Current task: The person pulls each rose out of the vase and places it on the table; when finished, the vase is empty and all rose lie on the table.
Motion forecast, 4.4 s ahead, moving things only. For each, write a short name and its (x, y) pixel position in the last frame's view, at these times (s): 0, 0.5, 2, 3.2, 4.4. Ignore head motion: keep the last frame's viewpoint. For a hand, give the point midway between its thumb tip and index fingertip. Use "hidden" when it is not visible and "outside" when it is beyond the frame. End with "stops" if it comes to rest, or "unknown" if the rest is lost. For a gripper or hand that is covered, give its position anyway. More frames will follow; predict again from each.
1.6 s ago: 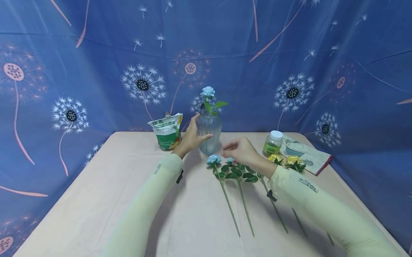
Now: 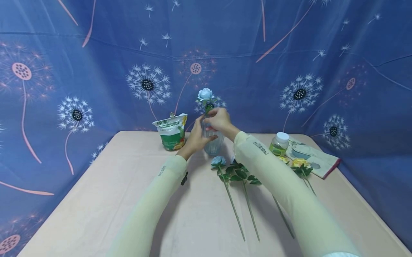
light blue rose: (208, 111) (209, 110) (226, 110) (230, 110) (246, 107)
right hand: (209, 116) (213, 113) (224, 113) (222, 114) (228, 111)

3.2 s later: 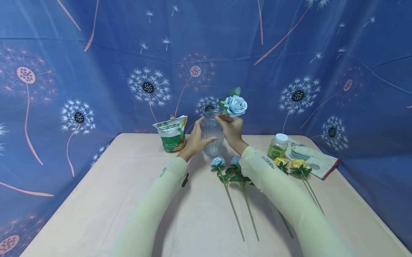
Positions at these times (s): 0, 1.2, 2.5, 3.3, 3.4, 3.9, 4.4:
light blue rose: (229, 111) (245, 108) (253, 109) (228, 145) (227, 150) (218, 176) (213, 188)
right hand: (221, 115) (228, 113) (246, 118) (229, 160) (228, 165) (224, 188) (220, 200)

